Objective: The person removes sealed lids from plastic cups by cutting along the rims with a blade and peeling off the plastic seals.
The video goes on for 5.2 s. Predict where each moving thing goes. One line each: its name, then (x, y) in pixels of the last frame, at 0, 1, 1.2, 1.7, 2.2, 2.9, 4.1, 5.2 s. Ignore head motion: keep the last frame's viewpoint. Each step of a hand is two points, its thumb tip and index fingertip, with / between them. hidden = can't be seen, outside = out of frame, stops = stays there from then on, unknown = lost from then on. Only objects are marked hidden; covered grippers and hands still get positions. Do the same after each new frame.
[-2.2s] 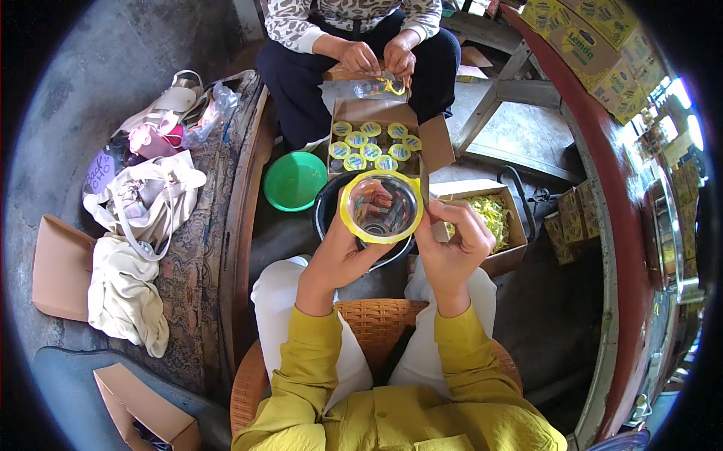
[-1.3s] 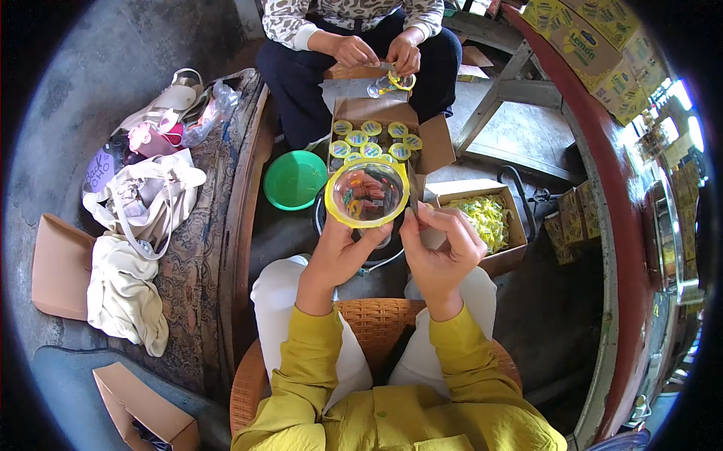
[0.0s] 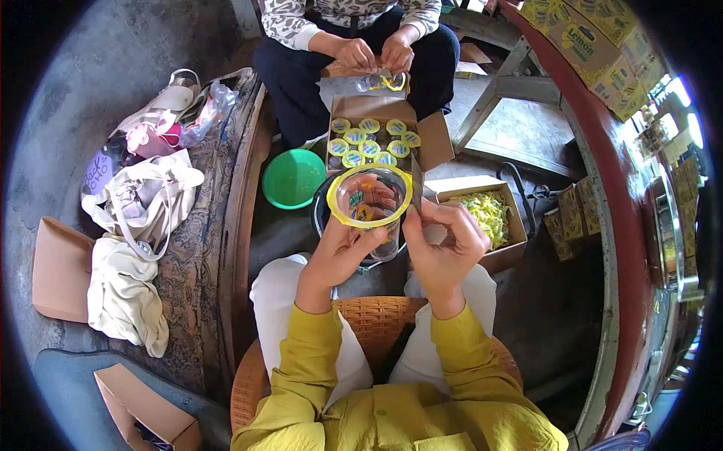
left hand: (389, 232)/(371, 176) (386, 235)/(380, 177) (381, 231)/(377, 176) (397, 238)/(376, 179) (390, 234)/(369, 181) (396, 241)/(381, 189) (381, 226)/(366, 173) (381, 222)/(365, 179)

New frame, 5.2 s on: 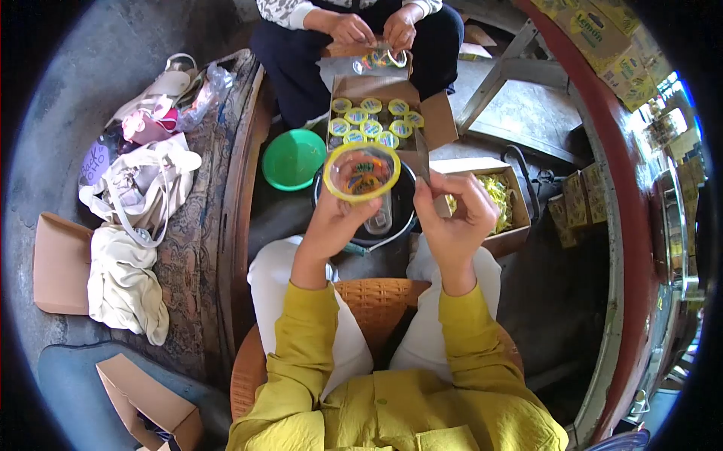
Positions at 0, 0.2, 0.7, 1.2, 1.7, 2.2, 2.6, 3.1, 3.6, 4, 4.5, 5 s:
clear plastic cup with yellow rim: (363, 177) (358, 170) (364, 167) (372, 173) (381, 183) (372, 178) (368, 178) (369, 178) (382, 184) (379, 183) (383, 186) (363, 176)
small metal blade: (423, 159) (413, 161) (419, 156) (426, 171) (426, 171) (421, 171) (413, 173) (413, 176) (428, 176) (427, 172) (434, 161) (415, 171)
left hand: (382, 201)/(365, 156) (379, 195)/(355, 147) (384, 197)/(350, 141) (397, 210)/(360, 146) (404, 224)/(370, 153) (396, 214)/(363, 150) (392, 216)/(358, 150) (393, 217)/(359, 151) (401, 223)/(374, 156) (397, 220)/(372, 154) (394, 229)/(381, 160) (384, 208)/(359, 145)
right hand: (423, 183)/(430, 175) (414, 183)/(421, 176) (418, 178)/(426, 171) (418, 191)/(430, 186) (423, 190)/(430, 187) (418, 194)/(430, 191) (414, 195)/(423, 192) (416, 198)/(423, 197) (423, 189)/(433, 190) (419, 189)/(433, 187) (425, 184)/(437, 178) (411, 198)/(422, 193)

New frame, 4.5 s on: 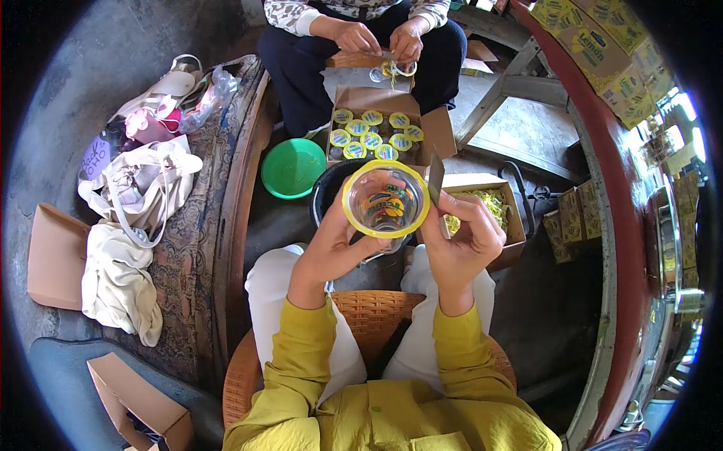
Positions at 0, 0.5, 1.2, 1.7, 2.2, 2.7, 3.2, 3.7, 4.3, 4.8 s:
clear plastic cup with yellow rim: (385, 201) (367, 190) (376, 189) (377, 193) (376, 194) (377, 199) (380, 204) (376, 207) (377, 217) (369, 200)
small metal blade: (436, 178) (417, 187) (420, 185) (431, 176) (421, 185) (430, 180) (425, 182) (420, 181) stops
left hand: (395, 243)/(384, 175) (386, 222)/(364, 160) (397, 220)/(374, 168) (395, 219)/(378, 170) (392, 226)/(377, 173) (392, 232)/(379, 172) (393, 240)/(384, 184) (399, 250)/(386, 181) (396, 255)/(391, 194) (387, 236)/(371, 174)
right hand: (426, 200)/(438, 195) (412, 213)/(423, 209) (414, 202)/(423, 201) (416, 203)/(431, 196) (416, 201)/(426, 200) (421, 204)/(432, 198) (419, 203)/(429, 200) stops

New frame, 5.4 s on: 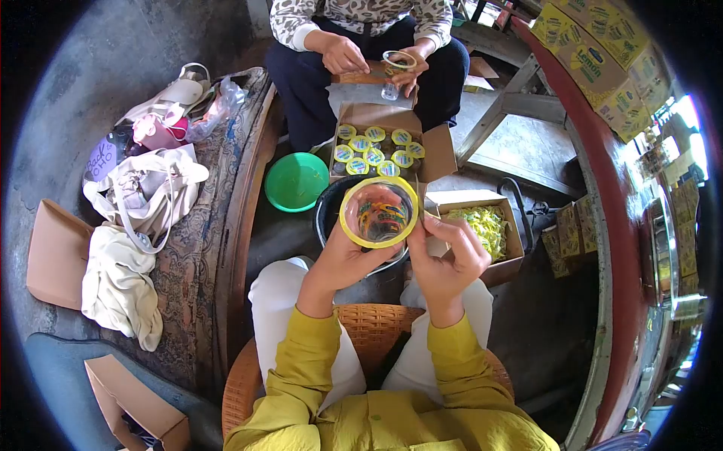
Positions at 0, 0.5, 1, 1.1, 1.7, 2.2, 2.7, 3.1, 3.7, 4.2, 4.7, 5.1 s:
small metal blade: (420, 201) (421, 199) (405, 206) (402, 207) (421, 203) (406, 209) (408, 207) (429, 198) (415, 205) (424, 202) stops
thin yellow seal strip: hidden hidden hidden hidden hidden hidden hidden hidden (422, 218) (443, 191) (434, 205) (444, 197)
left hand: (401, 247)/(387, 192) (400, 256)/(395, 204) (402, 248)/(382, 193) (399, 248)/(380, 193) (400, 248)/(370, 191) (394, 248)/(372, 192) (402, 257)/(377, 197) (403, 250)/(390, 191) (392, 242)/(375, 184) (398, 257)/(395, 199) (405, 254)/(383, 194) (402, 257)/(386, 197)

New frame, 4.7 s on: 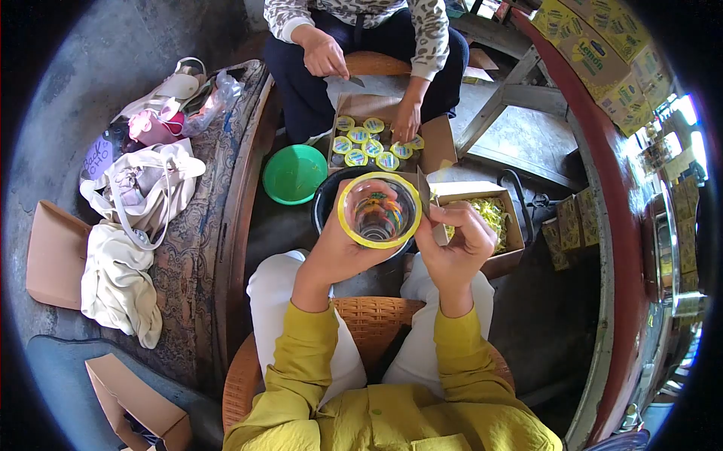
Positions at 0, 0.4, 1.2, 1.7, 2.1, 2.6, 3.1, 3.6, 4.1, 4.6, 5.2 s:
clear plastic cup with yellow rim: (380, 211) (378, 212) (381, 202) (374, 194) (376, 194) (389, 203) (376, 194) (379, 196) (388, 202) (383, 202) (390, 215)
small metal blade: (424, 192) (424, 194) (429, 190) (425, 191) (423, 193) (440, 187) (428, 196) (426, 199) (441, 188) (433, 196) (442, 191)
thin yellow seal strip: (435, 196) (445, 189) (453, 201) hidden hidden hidden (435, 203) (421, 220) (475, 198) (455, 215) (468, 192)
left hand: (405, 247)/(382, 185) (402, 250)/(385, 189) (399, 240)/(377, 177) (398, 226)/(369, 168) (400, 222)/(366, 169) (410, 232)/(383, 176) (398, 221)/(365, 168) (402, 223)/(365, 167) (409, 234)/(383, 173) (406, 235)/(378, 173) (409, 249)/(393, 187)

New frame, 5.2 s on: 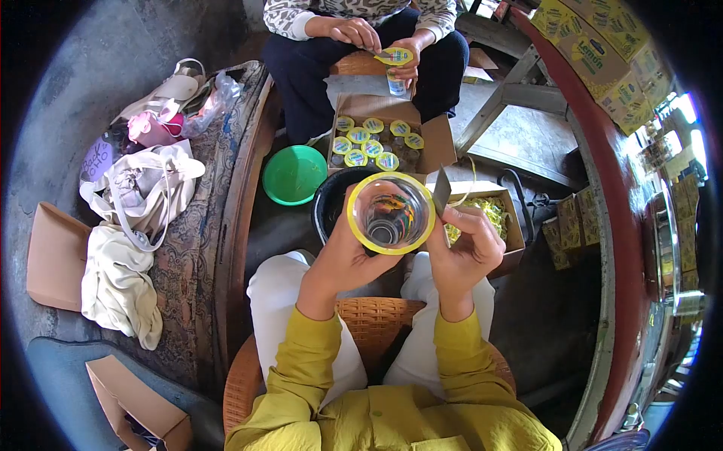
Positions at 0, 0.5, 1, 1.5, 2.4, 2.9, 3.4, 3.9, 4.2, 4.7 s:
clear plastic cup with yellow rim: (390, 215) (382, 214) (379, 215) (388, 226) (384, 213) (324, 183) (313, 183) (302, 184) (330, 187) (360, 189)
small metal blade: (442, 192) (435, 199) (430, 202) (438, 199) (448, 190) (477, 211) (371, 249) (433, 232) (480, 208) (455, 256)
thin yellow seal strip: (468, 192) (463, 202) (433, 250) (439, 248) hidden hidden hidden hidden hidden hidden
left hand: (409, 249)/(393, 187) (405, 254)/(385, 186) (407, 253)/(387, 188) (409, 267)/(399, 200) (404, 243)/(391, 185) (335, 185)/(307, 161) (331, 187)/(301, 164) (317, 186)/(289, 166) (346, 195)/(319, 165) (371, 198)/(347, 168)
right hand: (430, 212)/(442, 209) (425, 217)/(437, 217) (419, 219)/(433, 220) (428, 219)/(441, 219) (446, 203)/(453, 206) (482, 221)/(484, 216) (388, 253)/(381, 243) (429, 231)/(437, 228) (479, 213)/(482, 207) (460, 262)/(462, 255)

